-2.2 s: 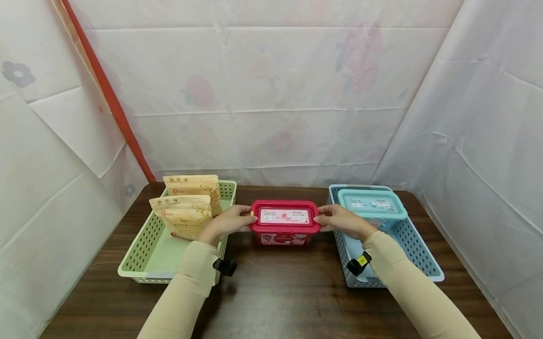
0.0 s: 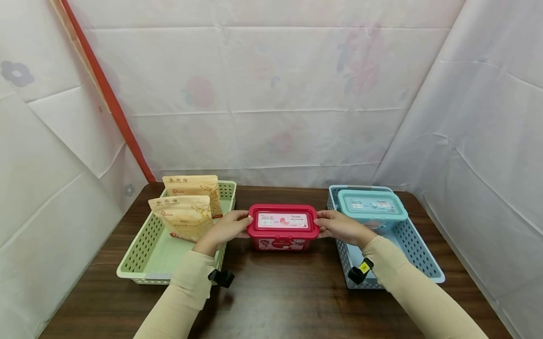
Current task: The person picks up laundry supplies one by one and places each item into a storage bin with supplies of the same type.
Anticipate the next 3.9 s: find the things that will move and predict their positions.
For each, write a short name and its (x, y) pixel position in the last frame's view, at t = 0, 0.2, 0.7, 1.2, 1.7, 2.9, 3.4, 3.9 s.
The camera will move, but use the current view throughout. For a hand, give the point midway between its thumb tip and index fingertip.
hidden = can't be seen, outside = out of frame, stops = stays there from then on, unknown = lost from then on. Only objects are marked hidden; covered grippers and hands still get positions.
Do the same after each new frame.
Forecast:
red plastic laundry pod box: (283, 226) (283, 226) (284, 225) (285, 221) (287, 214) (298, 212) (313, 213) (336, 214)
left hand: (246, 218) (245, 218) (246, 215) (245, 211) (245, 201) (253, 199) (267, 201) (292, 203)
right hand: (306, 219) (306, 219) (308, 218) (310, 214) (315, 206) (329, 204) (344, 205) (369, 206)

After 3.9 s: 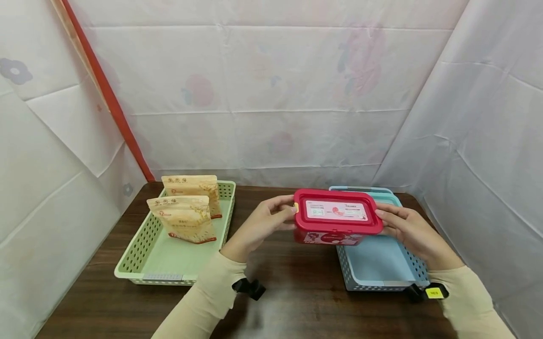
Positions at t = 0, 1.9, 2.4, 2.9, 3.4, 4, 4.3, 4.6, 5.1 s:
red plastic laundry pod box: (336, 216) (394, 228) (393, 233) (390, 238) (387, 241) stops
left hand: (291, 204) (351, 219) (351, 225) (349, 231) stops

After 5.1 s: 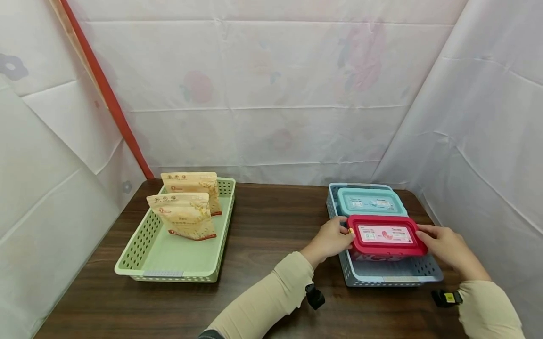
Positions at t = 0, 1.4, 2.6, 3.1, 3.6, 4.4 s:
left hand: (347, 229) (344, 227) (339, 226) (334, 222) (324, 216) unknown
right hand: (413, 230) (413, 230) (414, 227) (411, 226) (403, 220) unknown

